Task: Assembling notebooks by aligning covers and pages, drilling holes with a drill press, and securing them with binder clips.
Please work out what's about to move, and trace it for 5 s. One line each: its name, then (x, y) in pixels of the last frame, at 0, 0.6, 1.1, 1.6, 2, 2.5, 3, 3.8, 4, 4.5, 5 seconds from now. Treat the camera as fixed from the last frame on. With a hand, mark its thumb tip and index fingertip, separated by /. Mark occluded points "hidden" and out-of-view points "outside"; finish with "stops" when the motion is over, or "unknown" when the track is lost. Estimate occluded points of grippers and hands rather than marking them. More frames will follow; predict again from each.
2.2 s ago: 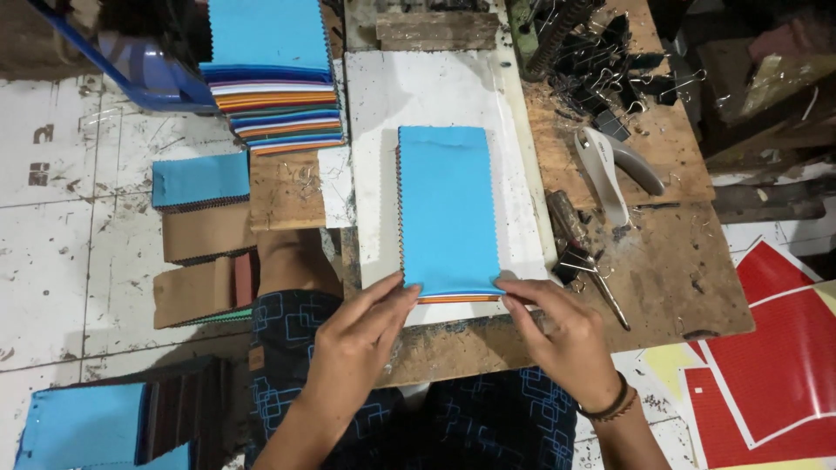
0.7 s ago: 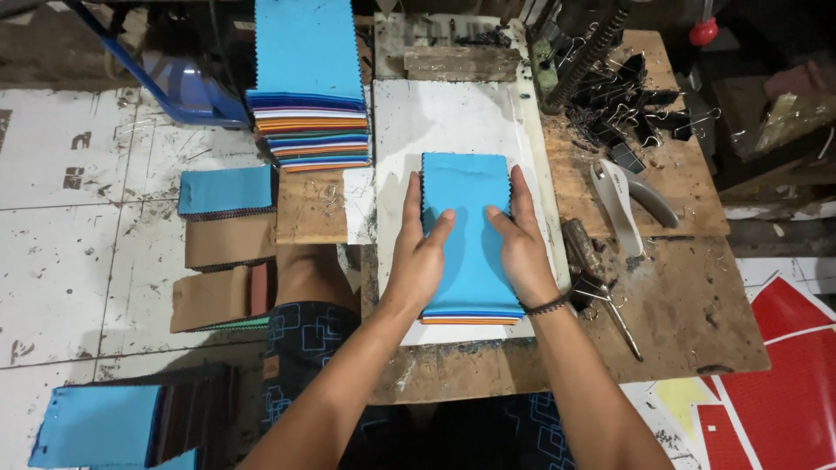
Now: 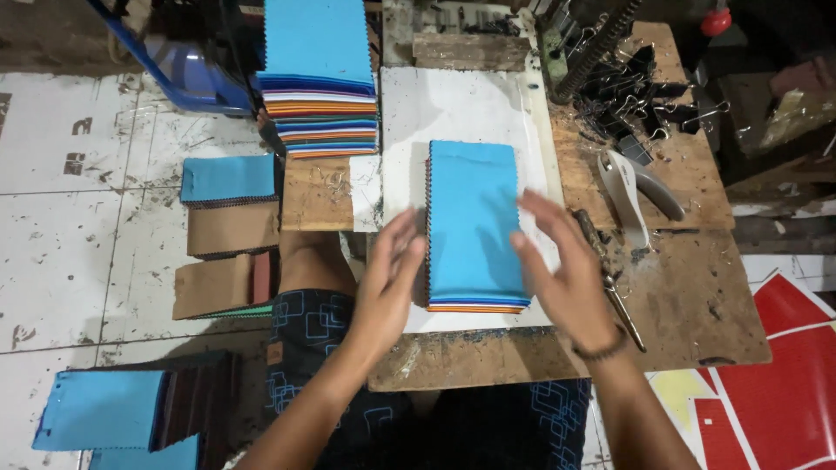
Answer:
black binder clip: (593, 282) (593, 282) (593, 282) (593, 282) (593, 282) (593, 282) (593, 282) (593, 282) (593, 282) (538, 304) (485, 325)
left hand: (424, 242)/(408, 206) (440, 328)/(443, 305) (444, 316)/(454, 297) (443, 315)/(443, 297) (449, 320)/(448, 291) (442, 317)/(452, 291) (427, 322)/(412, 273) (429, 301)/(442, 297) (432, 310)/(422, 298) (446, 289)/(446, 297) (452, 317)/(436, 297)
right hand: (519, 230)/(532, 187) (485, 303)/(479, 276) (485, 299)/(480, 275) (484, 293)/(480, 268) (479, 298)/(473, 267) (492, 216)/(484, 184) (468, 312)/(467, 277) (475, 297)/(468, 265) (476, 297)/(470, 262) (571, 286)/(579, 271) (537, 343)/(511, 346)

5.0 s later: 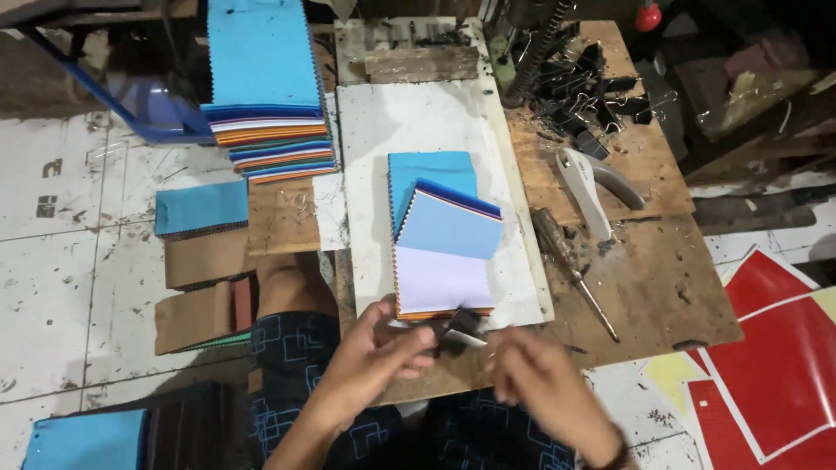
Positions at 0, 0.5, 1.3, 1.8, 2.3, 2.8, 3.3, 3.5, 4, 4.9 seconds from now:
black binder clip: (458, 332) (435, 347) (412, 349) (403, 342) (400, 346) (413, 340) (450, 319) (444, 326) (403, 360) (407, 350)
left hand: (422, 328)/(410, 309) (423, 341)/(406, 308) (412, 301)/(400, 330) (413, 299)/(391, 330) (415, 296)/(387, 334) (418, 303)/(399, 333) (417, 307)/(390, 340) (417, 303)/(387, 339) (418, 300)/(385, 336) (416, 308)/(386, 335)
right hand: (513, 345)/(489, 350) (472, 341)/(464, 352) (435, 364)/(428, 398) (425, 358)/(418, 391) (422, 363)/(415, 398) (434, 353)/(425, 390) (464, 342)/(435, 367) (461, 344)/(431, 370) (427, 368)/(404, 408) (427, 357)/(410, 399)

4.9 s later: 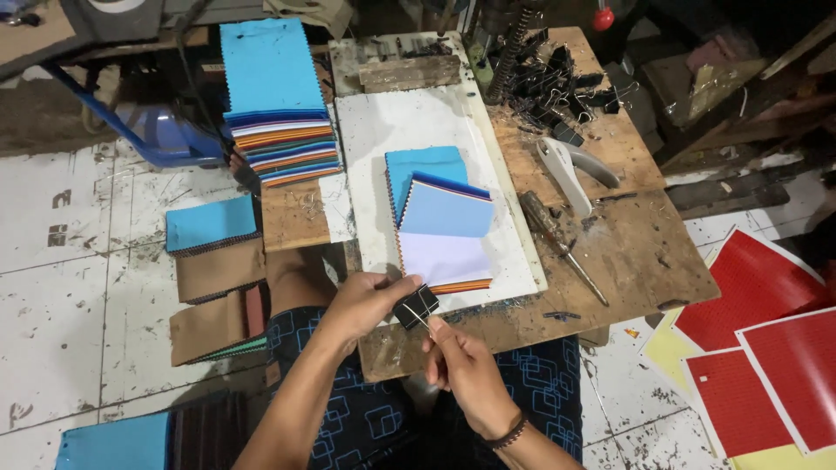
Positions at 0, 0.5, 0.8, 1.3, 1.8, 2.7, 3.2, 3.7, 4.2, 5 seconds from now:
blue-topped fabric swatch booklet: (435, 221) (437, 222) (436, 221) (436, 221) (435, 210) (424, 171) (422, 171) (418, 166) (422, 172) (433, 198)
black binder clip: (415, 307) (450, 284) (453, 281) (452, 280) (449, 267) (439, 226) (437, 223) (437, 234) (440, 242) (454, 270)
left hand: (420, 278)/(396, 304) (423, 279)/(408, 301) (423, 280)/(399, 304) (423, 281)/(409, 305) (421, 266)/(417, 287) (406, 216)/(384, 211) (412, 155)/(386, 129) (403, 180)/(384, 158) (418, 197)/(395, 167) (424, 228)/(401, 204)
right hand: (434, 319)/(421, 359) (463, 301)/(439, 331) (465, 298)/(440, 328) (466, 296)/(439, 325) (465, 278)/(428, 305) (466, 221)/(446, 254) (471, 146)/(473, 135) (459, 166)/(455, 149) (458, 193)/(461, 152) (518, 163)/(510, 141)

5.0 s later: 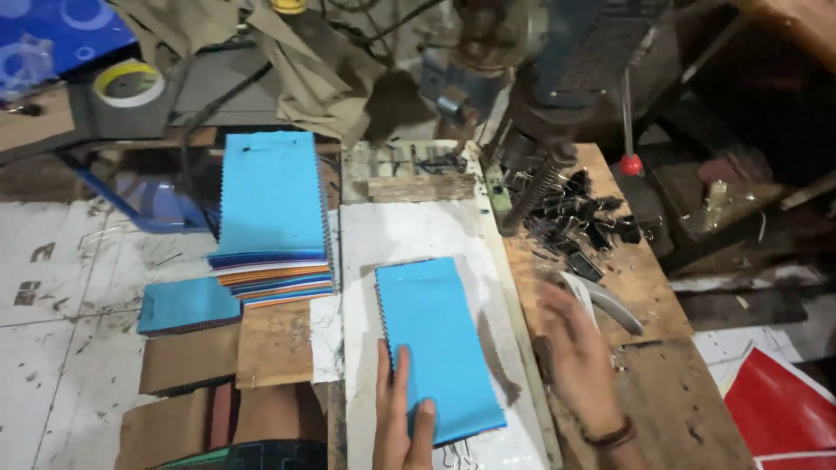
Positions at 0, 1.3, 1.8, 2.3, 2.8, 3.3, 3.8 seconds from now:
blue-topped fabric swatch booklet: (438, 350) hidden (446, 352) (454, 360) (460, 376) (460, 372) (470, 366)
grey and white plier-style staple tool: (594, 300) (585, 311) (555, 275) (431, 309) (419, 360) (395, 364) (386, 365)
right hand: (538, 322)/(529, 293) (601, 306)/(593, 284) (535, 280)/(534, 252) (431, 312)/(427, 286) (445, 378)/(425, 349) (434, 386)/(421, 349) (431, 396)/(422, 354)

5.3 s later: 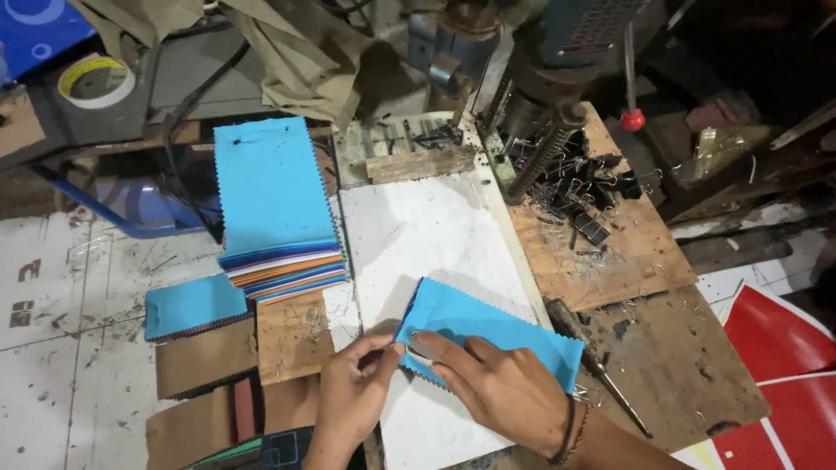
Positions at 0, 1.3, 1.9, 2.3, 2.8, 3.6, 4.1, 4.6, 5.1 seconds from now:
blue-topped fabric swatch booklet: (486, 345) (476, 359) (475, 359) (475, 359) (475, 359) (475, 359) (475, 359) (475, 359) (473, 343)
black binder clip: hidden (579, 398) (580, 397) (580, 397) (580, 397) (580, 397) (580, 397) (580, 397) (557, 410)
grey and white plier-style staple tool: (438, 355) (635, 318) (637, 287) stops
brown-handled screwdriver: (592, 362) (592, 362) (570, 329) (540, 282) (425, 224) (427, 157) (431, 195) (571, 289) (601, 341)
left hand: (399, 346)/(399, 338) (473, 375)/(448, 318) (468, 405)/(436, 348) (452, 389)/(426, 333) (402, 228)/(392, 217) (397, 178)/(390, 167) (408, 217)/(392, 204) (441, 404)/(434, 360) (446, 358)/(395, 335)
right hand: (438, 374)/(419, 329) (624, 286)/(618, 274) (570, 327)/(575, 312) (523, 290)/(527, 264) (438, 267)/(429, 218) (518, 253)/(511, 243) (523, 255)/(515, 244) (588, 311)/(563, 311) (542, 350)/(529, 328)

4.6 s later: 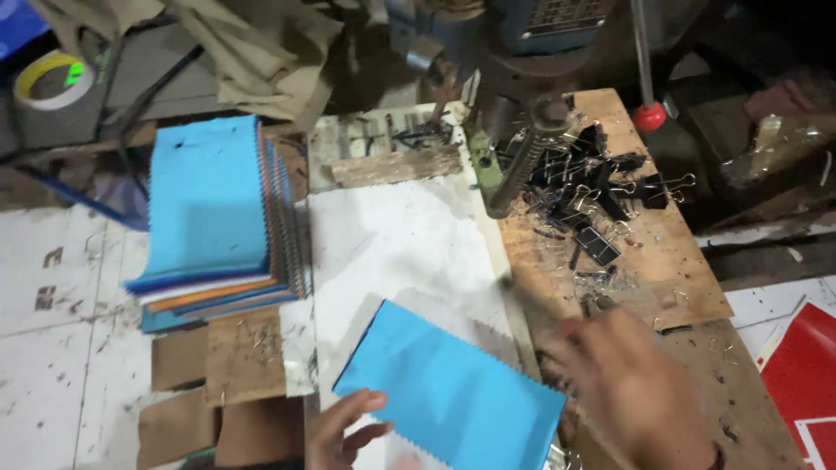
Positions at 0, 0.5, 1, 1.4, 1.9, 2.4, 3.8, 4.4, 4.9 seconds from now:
blue-topped fabric swatch booklet: (448, 392) (452, 369) (445, 344) (440, 340) (445, 304) (435, 277) (424, 210) stops
black binder clip: (559, 456) (531, 468) (423, 467) (417, 460) (363, 363) hidden hidden hidden hidden
brown-handled screwdriver: (555, 326) (586, 387) stops
left hand: (383, 456)/(394, 394) (391, 404)/(352, 363) (391, 445)/(405, 408) (393, 437)/(405, 400) (331, 410)/(314, 373) (379, 354)/(380, 324) (371, 262)/(366, 232) stops
right hand: (568, 360)/(538, 356) (516, 395)/(507, 364) (490, 444)/(483, 433) (503, 291)/(491, 266) (543, 305)/(527, 277) (518, 306)/(519, 271) (502, 248)/(509, 212) stops

